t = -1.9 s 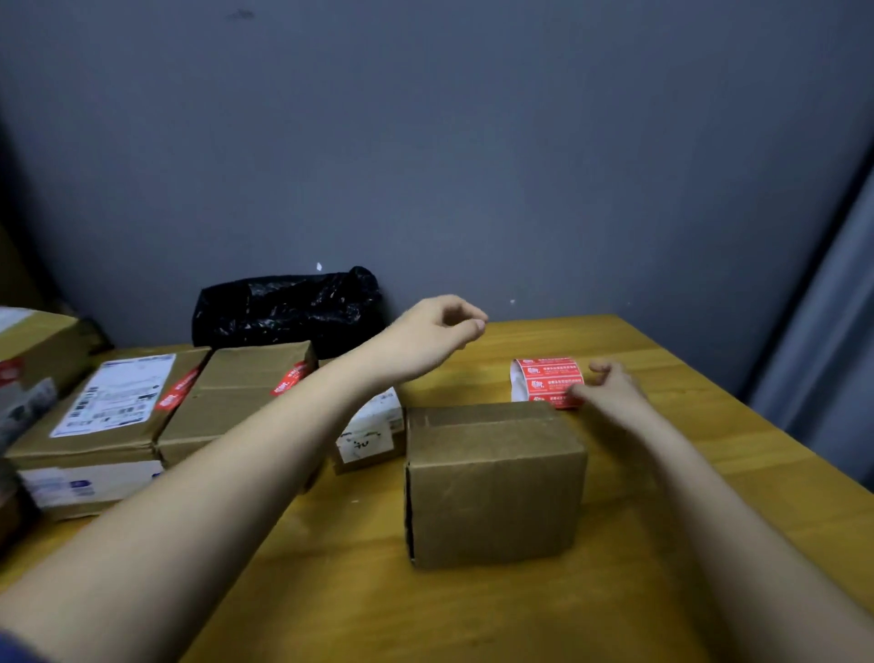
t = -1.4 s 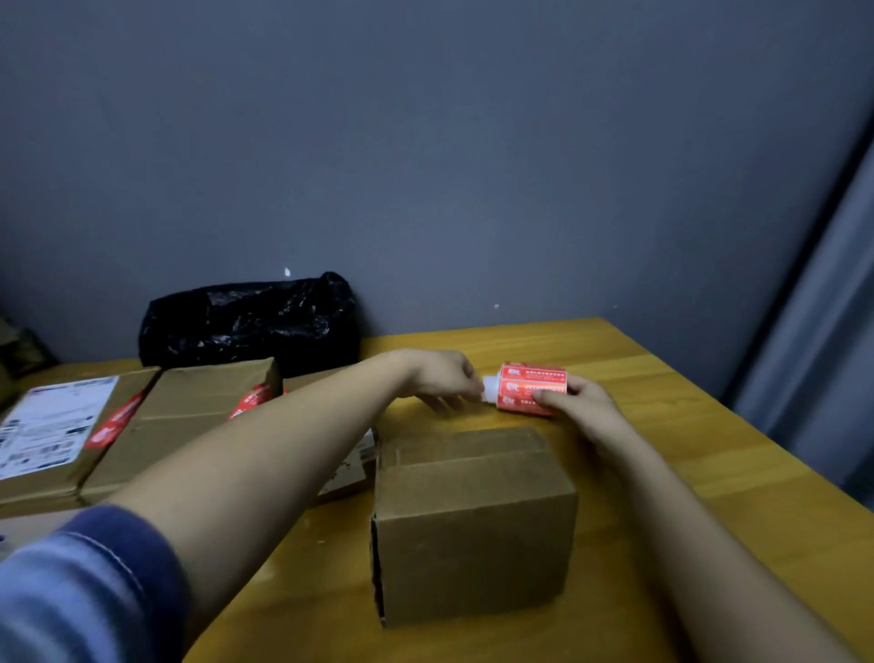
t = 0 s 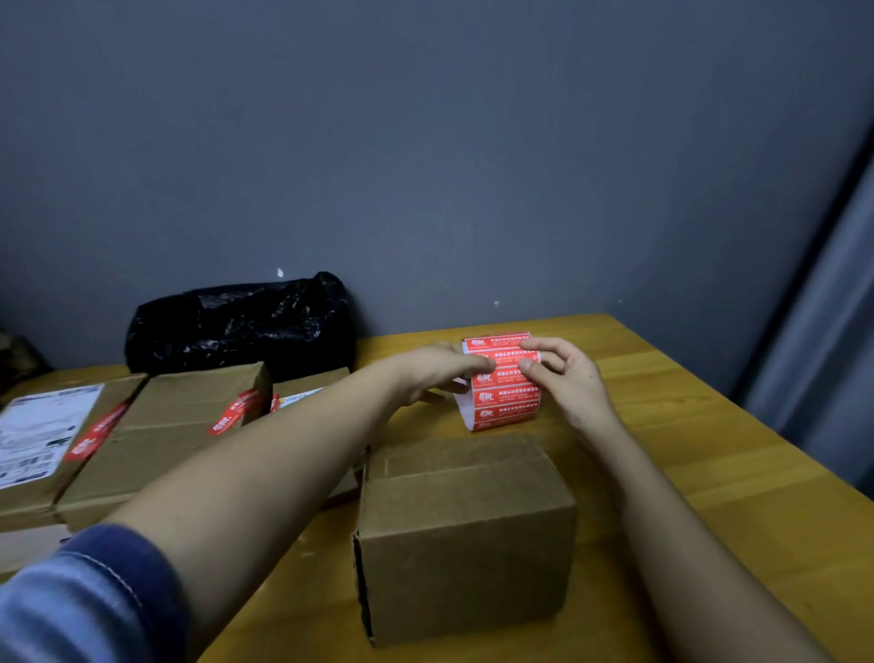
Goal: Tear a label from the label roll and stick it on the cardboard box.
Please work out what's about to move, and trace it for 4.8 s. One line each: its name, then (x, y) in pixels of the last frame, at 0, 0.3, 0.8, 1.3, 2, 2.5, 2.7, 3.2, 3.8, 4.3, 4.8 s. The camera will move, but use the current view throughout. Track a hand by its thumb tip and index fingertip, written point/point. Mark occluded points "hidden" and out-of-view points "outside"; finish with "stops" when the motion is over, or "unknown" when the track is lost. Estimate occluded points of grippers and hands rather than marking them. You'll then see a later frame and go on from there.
roll of red labels: (500, 383) (501, 378) (501, 370) (498, 387) (488, 401) (480, 396) (480, 396) (481, 401) stops
left hand: (496, 362)/(487, 364) (488, 378)/(492, 373) (480, 380)/(484, 379) (480, 391)/(480, 397) (467, 386)/(462, 390) (472, 376)/(451, 380) (450, 347)/(440, 353) (469, 362)/(463, 359) (481, 366)/(472, 358) (482, 363)/(494, 347) (485, 368)/(498, 357)
right hand: (520, 361)/(521, 346) (514, 365)/(526, 327) (524, 353)/(529, 331) (521, 364)/(520, 361) (497, 345)/(495, 351) (519, 327)/(528, 313) (528, 343)/(531, 319) (521, 362)/(524, 349) (516, 376)/(522, 352) (511, 382)/(514, 360) (523, 374)/(527, 364)

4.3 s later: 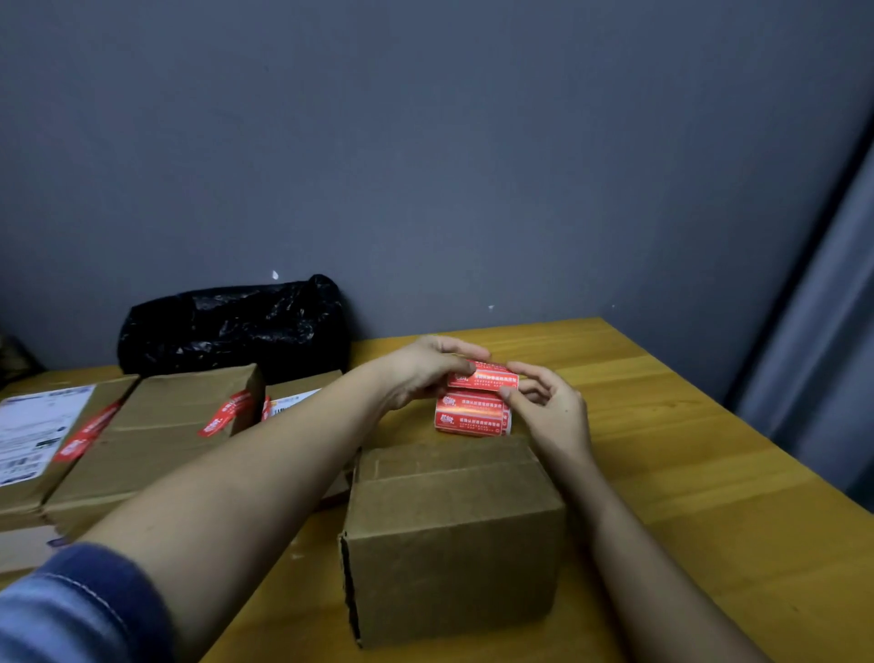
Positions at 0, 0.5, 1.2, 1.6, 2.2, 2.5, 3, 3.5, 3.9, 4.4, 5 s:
roll of red labels: (474, 407) (475, 409) (475, 408) (477, 408) (474, 405) (492, 401) (528, 396) (502, 442) stops
red label sticker: hidden hidden (495, 386) (519, 347) (552, 336) (565, 328) (598, 329) (552, 306) (474, 299) (444, 385) (455, 461)
left hand: (474, 366)/(486, 350) (477, 371)/(490, 361) (465, 360)/(485, 360) (459, 373)/(480, 373) (466, 379)/(462, 397) (473, 400)/(472, 403) (496, 396)/(493, 396) (469, 338)/(473, 339) (444, 296)/(435, 293) (401, 346)/(381, 375) (417, 423)/(402, 428)
right hand: (503, 385)/(506, 364) (515, 377)/(519, 367) (501, 390)/(502, 389) (541, 373)/(546, 350) (497, 407)/(543, 352) (520, 401)/(561, 345) (559, 392)/(596, 339) (572, 324)/(575, 312) (521, 293)/(519, 289) (484, 360)/(486, 368) (475, 440)/(482, 449)

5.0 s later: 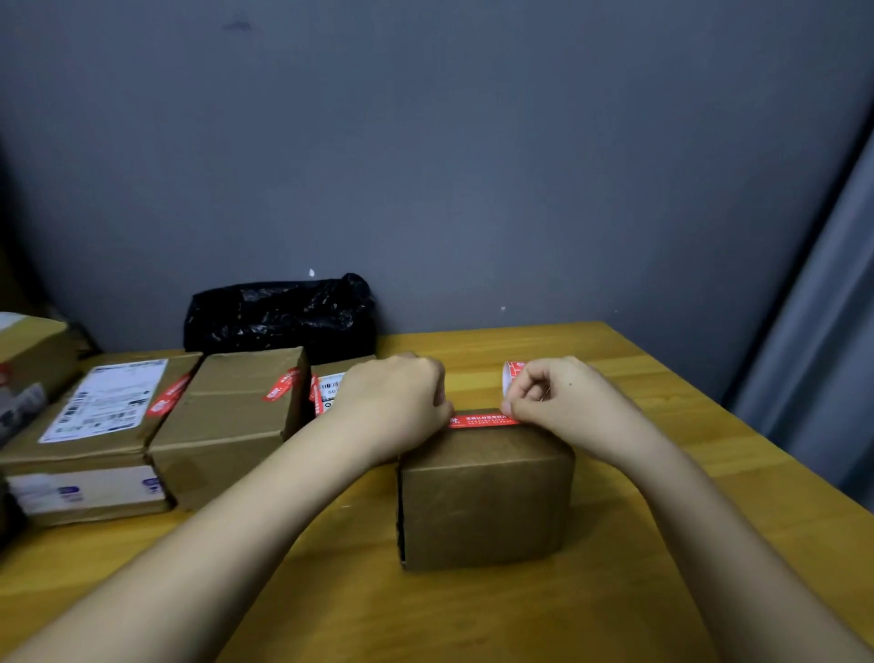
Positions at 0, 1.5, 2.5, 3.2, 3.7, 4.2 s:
plain brown cardboard box: (485, 488) (485, 488) (485, 488) (493, 482) (530, 439) (470, 383)
red label sticker: (483, 420) (478, 427) (478, 427) (488, 424) (537, 380) (488, 333)
left hand: (453, 388)/(439, 393) (424, 382)/(433, 375) (451, 503)/(441, 451) (495, 469)/(462, 376) (502, 418)/(471, 333) (416, 389)/(392, 334)
right hand: (499, 404)/(505, 411) (522, 385)/(509, 377) (499, 476)/(502, 426) (516, 506)/(514, 387) (546, 449)/(568, 374) (470, 379)/(524, 338)

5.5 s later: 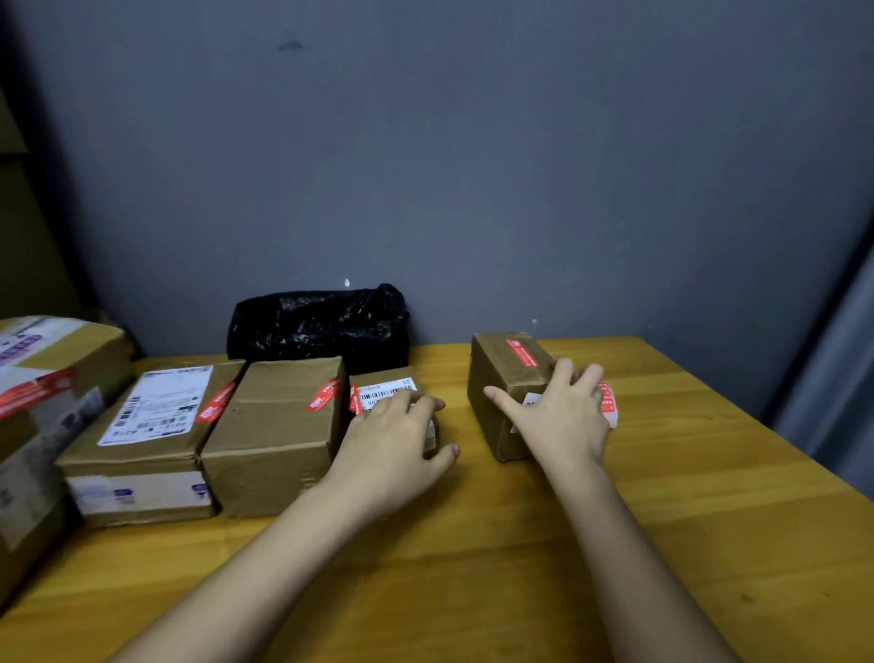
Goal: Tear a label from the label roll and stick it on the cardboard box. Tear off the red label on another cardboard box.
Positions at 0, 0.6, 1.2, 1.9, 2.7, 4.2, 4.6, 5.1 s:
plain brown cardboard box: (516, 394) (508, 394) (501, 386) stops
small cardboard box with white shipping label: (389, 403) (401, 423) (364, 426) (430, 424) (405, 408) (446, 443) (441, 444) (441, 449)
red label sticker: (355, 399) hidden hidden (399, 382) (424, 348) (463, 399) (466, 401) (474, 410)
left hand: (461, 435)/(446, 388) (404, 402)/(407, 393) (341, 392)/(352, 378) (426, 489)/(394, 387) (387, 414)/(342, 377) (416, 469)/(392, 412) (426, 465)/(388, 415) (432, 477)/(393, 415)
right hand: (487, 386)/(558, 366) (498, 363)/(535, 335) (352, 454)/(421, 375) (404, 399)/(472, 317) (501, 369)/(486, 345) (500, 406)/(500, 396) (503, 406)/(504, 406) (508, 407)/(504, 406)

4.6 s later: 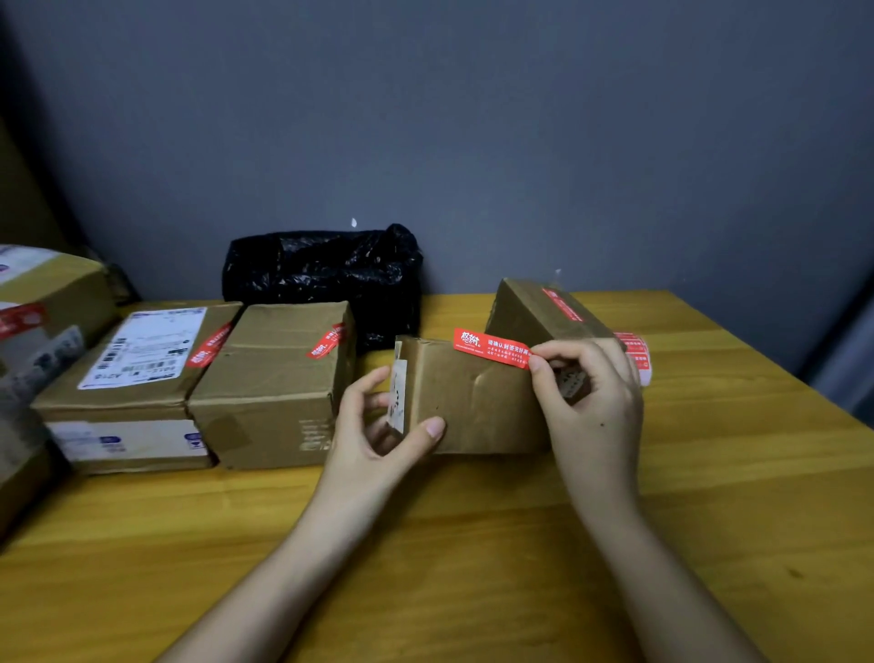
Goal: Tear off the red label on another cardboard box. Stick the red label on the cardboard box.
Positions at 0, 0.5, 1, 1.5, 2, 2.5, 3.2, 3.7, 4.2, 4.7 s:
small cardboard box with white shipping label: (468, 396) (469, 402) (470, 402) (470, 401) (470, 401) (491, 415) (494, 462) (476, 471) (475, 482) (475, 489)
red label sticker: (493, 349) (502, 359) (504, 361) (509, 358) (511, 355) (525, 335) (531, 332) (511, 349) (500, 361) (487, 367)
left hand: (442, 421)/(399, 365) (449, 435)/(404, 365) (445, 437)/(403, 368) (446, 443)/(407, 371) (446, 438)/(407, 371) (445, 456)/(405, 365) (433, 529)/(408, 411) (416, 537)/(398, 428) (420, 552)/(402, 431) (405, 402)/(408, 386)
right hand: (532, 358)/(533, 357) (537, 359)/(533, 357) (535, 362)/(540, 365) (545, 354)/(548, 355) (550, 350)/(553, 349) (570, 340)/(565, 342) (571, 339)/(569, 339) (550, 352)/(545, 348) (539, 360)/(534, 358) (526, 362)/(526, 362)

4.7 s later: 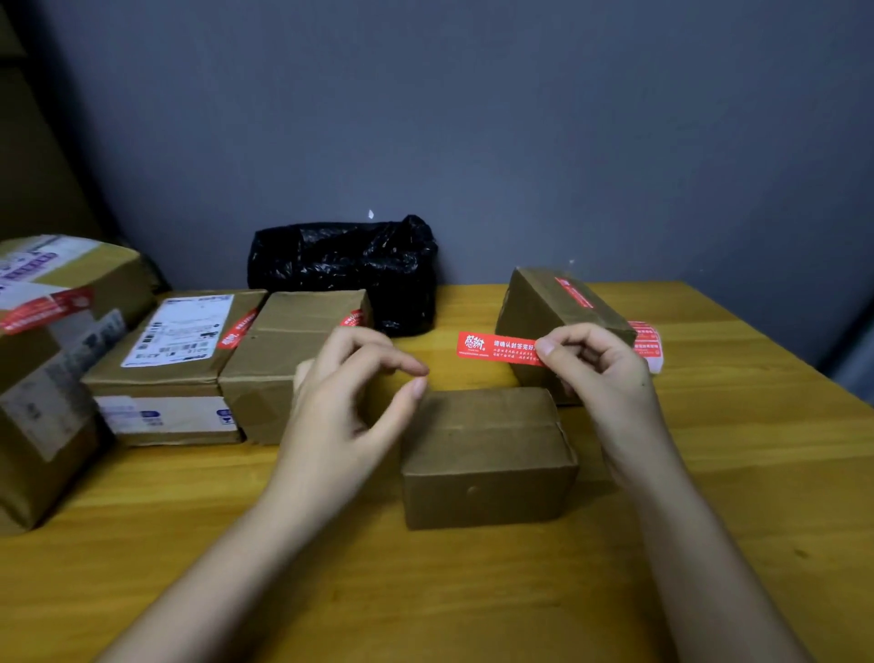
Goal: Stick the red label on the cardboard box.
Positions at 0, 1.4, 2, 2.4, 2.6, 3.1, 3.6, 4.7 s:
small cardboard box with white shipping label: (488, 457) (488, 457) (488, 457) (488, 457) (488, 457) (488, 457) (488, 457) (490, 406)
red label sticker: (498, 349) (482, 421) (482, 421) (482, 423) (481, 423) (477, 423) (477, 423) (485, 395)
left hand: (420, 376)/(423, 363) (441, 408)/(416, 400) (444, 408)/(416, 402) (448, 408)/(418, 402) (445, 409)/(416, 403) (464, 478)/(453, 408) (462, 500)/(452, 424) (468, 472)/(426, 326)
right hand: (536, 343)/(536, 343) (498, 395)/(516, 407) (499, 398)/(517, 410) (496, 401)/(515, 408) (499, 404)/(516, 397) (498, 474)/(493, 407) (501, 484)/(498, 413) (561, 426)/(555, 324)

